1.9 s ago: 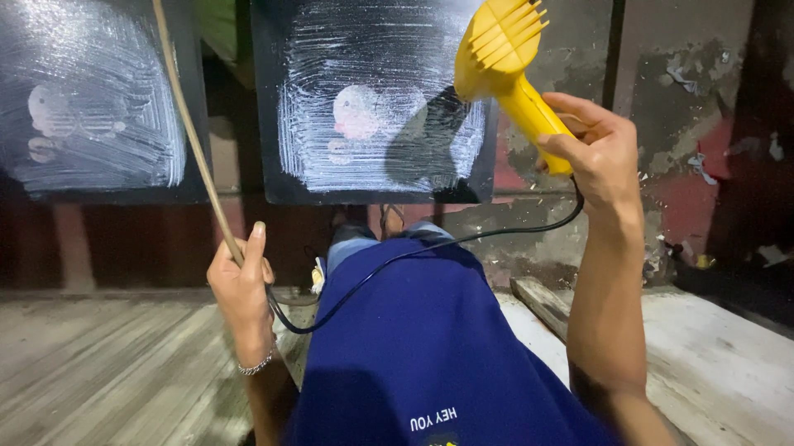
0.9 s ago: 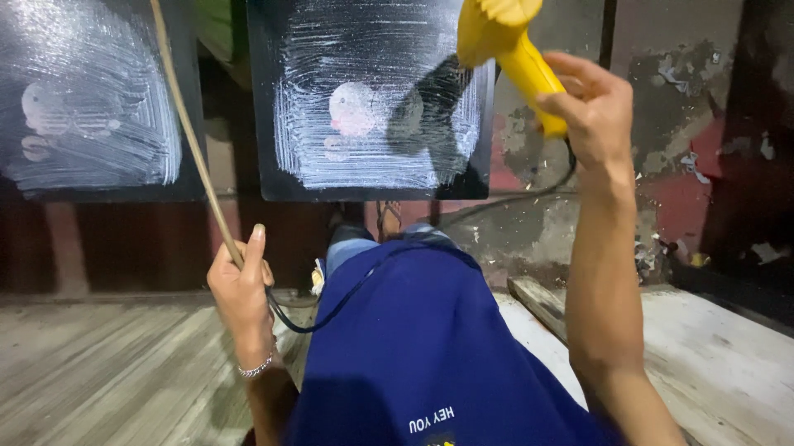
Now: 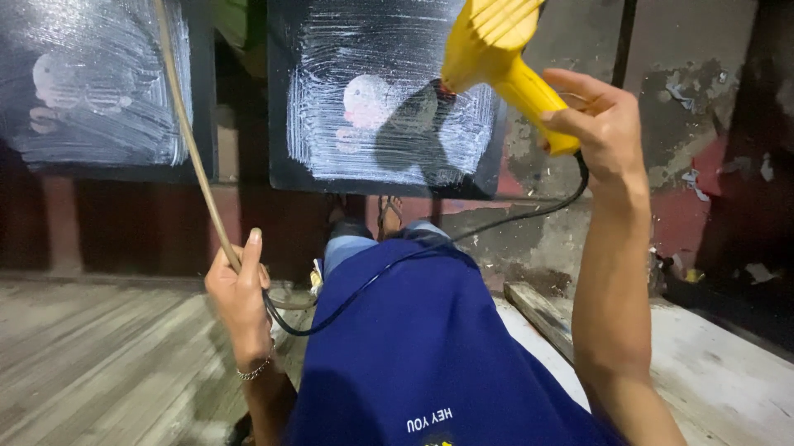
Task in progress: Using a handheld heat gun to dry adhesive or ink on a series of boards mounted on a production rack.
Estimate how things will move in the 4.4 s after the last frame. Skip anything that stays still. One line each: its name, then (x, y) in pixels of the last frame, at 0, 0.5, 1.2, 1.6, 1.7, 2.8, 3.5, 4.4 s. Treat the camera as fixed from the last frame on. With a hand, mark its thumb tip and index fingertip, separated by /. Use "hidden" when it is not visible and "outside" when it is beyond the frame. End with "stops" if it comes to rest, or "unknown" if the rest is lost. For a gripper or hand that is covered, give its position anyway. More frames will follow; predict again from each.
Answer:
yellow heat gun: (499, 62) (480, 52) (327, 45) (290, 67) (286, 85) (280, 104) (274, 78) (261, 83)
beige power cable: (191, 142) (182, 148) (50, 158) (10, 149) (9, 146) (2, 138) (5, 144) (11, 149)
left hand: (255, 233)/(252, 272) (246, 235)/(243, 275) (129, 245)/(131, 288) (82, 229)/(77, 272) (80, 229)/(73, 272) (71, 230)/(64, 271) (74, 231)/(68, 272) (80, 236)/(72, 277)
right hand: (544, 112)/(547, 69) (503, 109)/(510, 63) (367, 112)/(373, 61) (323, 135)/(332, 86) (322, 144)/(330, 97) (307, 166)/(323, 120) (303, 152)/(315, 104) (291, 152)/(303, 107)

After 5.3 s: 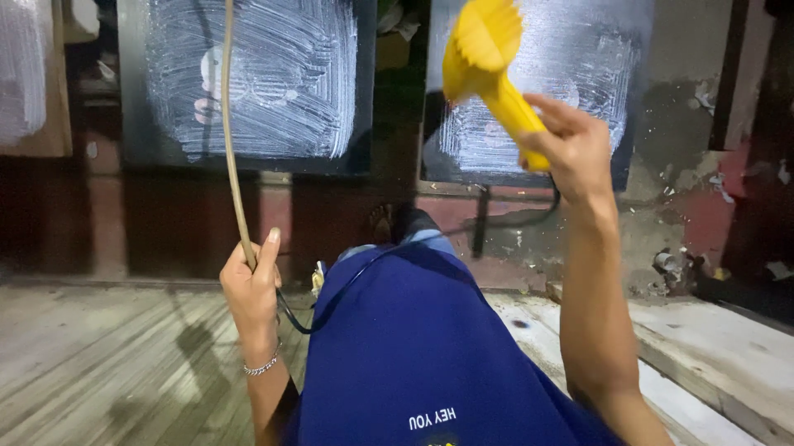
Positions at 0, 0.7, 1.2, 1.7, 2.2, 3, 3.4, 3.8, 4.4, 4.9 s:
yellow heat gun: (489, 77) (493, 112) (501, 120) (503, 143) (526, 133) (532, 155) (514, 129) (521, 105) (569, 137) (606, 148)
beige power cable: (228, 142) (251, 99) (244, 100) (250, 112) (262, 126) (281, 128) (266, 133) (263, 133) (268, 123) (286, 104)
left hand: (276, 233)/(269, 274) (297, 226)/(289, 264) (295, 230)/(283, 266) (296, 231)/(282, 267) (309, 222)/(298, 261) (318, 219)/(304, 258) (308, 226)/(297, 266) (306, 226)/(295, 265) (310, 222)/(299, 260) (322, 214)/(309, 251)
right hand: (520, 139)/(525, 93) (517, 177)/(526, 136) (526, 186)/(534, 144) (540, 198)/(545, 161) (540, 198)/(555, 159) (550, 215)/(565, 177) (533, 192)/(548, 151) (534, 167)/(551, 129) (578, 196)/(595, 162) (603, 204)/(626, 175)

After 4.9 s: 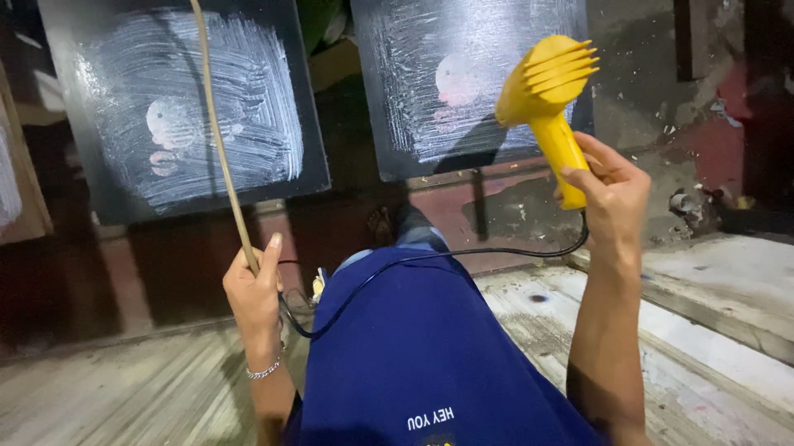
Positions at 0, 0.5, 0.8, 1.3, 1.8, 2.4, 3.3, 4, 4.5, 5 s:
yellow heat gun: (545, 111) (535, 120) (529, 120) (507, 121) (518, 116) (542, 100) (537, 70) (485, 141) (501, 136) (466, 125)
beige power cable: (218, 142) (232, 137) (230, 138) (223, 145) (229, 141) (215, 92) (213, 124) (284, 169) (311, 227) (316, 250)
left hand: (281, 239)/(276, 277) (287, 234)/(280, 271) (286, 235)/(279, 273) (283, 240)/(278, 278) (287, 237)/(280, 275) (280, 234)/(271, 276) (282, 240)/(278, 278) (345, 246)/(350, 287) (374, 275)/(383, 315) (380, 291)/(394, 326)
right hand: (554, 169)/(573, 134) (549, 176)/(566, 142) (551, 176)/(567, 142) (533, 178)/(546, 140) (541, 171)/(553, 137) (557, 157)/(567, 125) (558, 126)/(569, 92) (536, 183)/(529, 147) (558, 174)/(548, 135) (527, 158)/(512, 118)

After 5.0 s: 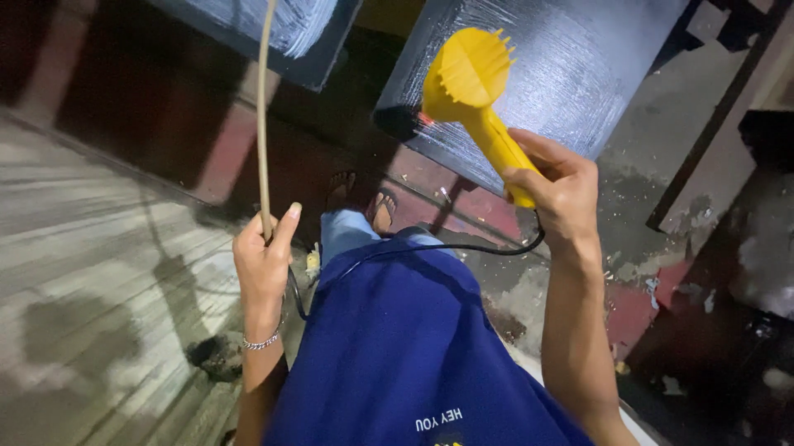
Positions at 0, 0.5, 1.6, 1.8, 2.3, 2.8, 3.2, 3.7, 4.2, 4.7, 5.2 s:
yellow heat gun: (475, 111) (470, 120) (517, 139) (488, 137) (531, 162) (585, 204) (592, 202) (599, 196) (574, 172) (565, 152) (636, 206)
beige power cable: (262, 126) (268, 128) (287, 122) (284, 123) (299, 110) (358, 93) (354, 89) (348, 93) (335, 98) (321, 97) (372, 85)
left hand: (297, 210)/(287, 250) (302, 207)/(293, 247) (314, 203)/(303, 243) (315, 206)/(302, 247) (328, 199)/(314, 239) (366, 185)/(346, 223) (365, 187)/(346, 224) (362, 189)/(342, 227) (352, 192)/(335, 232) (341, 196)/(326, 235) (378, 183)/(353, 218)
right hand: (504, 176)/(515, 134) (506, 178)/(514, 136) (542, 202)/(553, 163) (519, 199)/(527, 159) (555, 225)/(569, 187) (597, 266)/(616, 235) (603, 266)/(621, 236) (605, 259)/(624, 228) (586, 234)/(602, 202) (577, 214)/(592, 181) (643, 265)/(650, 236)

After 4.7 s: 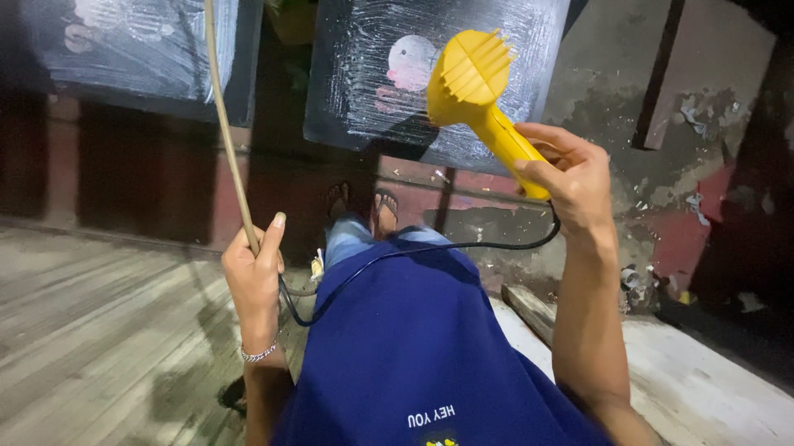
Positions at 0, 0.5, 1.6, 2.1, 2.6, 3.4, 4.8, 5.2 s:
yellow heat gun: (481, 107) (577, 137) (573, 130) (569, 120) (551, 92) (545, 87) (564, 34) (577, 43)
beige power cable: (226, 134) (264, 107) (266, 94) (256, 97) (246, 102) (245, 100) outside outside
left hand: (282, 218)/(278, 260) (308, 196)/(292, 237) (310, 192)/(293, 231) (302, 195)/(287, 235) (301, 199)/(292, 242) (300, 197)/(292, 241) (267, 90)/(246, 128) (272, 75)/(243, 107)
right hand: (513, 165)/(521, 126) (601, 197)/(604, 164) (594, 186)/(599, 157) (593, 177)/(596, 145) (570, 151)/(585, 116) (564, 148)/(580, 111) (564, 94)/(588, 69) (582, 101)/(598, 82)

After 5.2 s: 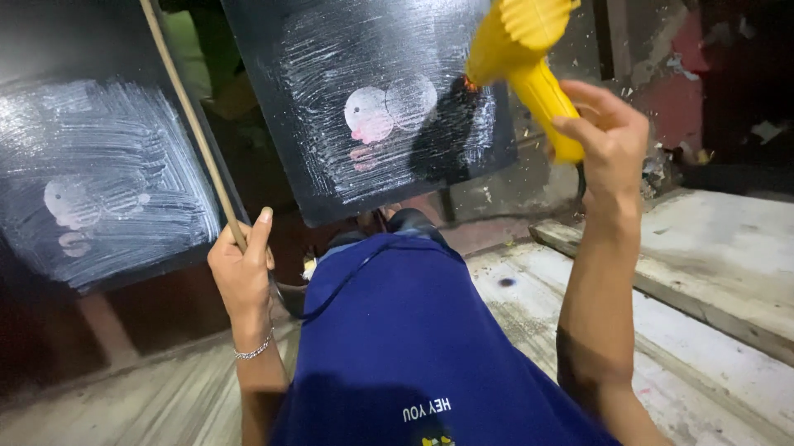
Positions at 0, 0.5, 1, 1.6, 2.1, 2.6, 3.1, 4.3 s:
yellow heat gun: (526, 62) (535, 59) (539, 59) (341, 95) (318, 94) (354, 171) (137, 170) outside
beige power cable: (196, 130) (170, 126) (168, 130) (143, 215) (63, 239) outside outside outside
left hand: (267, 213)/(258, 255) (248, 217)/(238, 257) (242, 216)/(231, 259) (236, 275)/(245, 316) (162, 306)/(168, 350) (7, 321)/(4, 371) outside outside
right hand: (555, 118)/(560, 84) (563, 115)/(568, 83) (566, 113)/(574, 80) (403, 124)/(393, 83) (374, 137)/(367, 97) (376, 236)/(393, 198) (197, 268)/(204, 192) outside

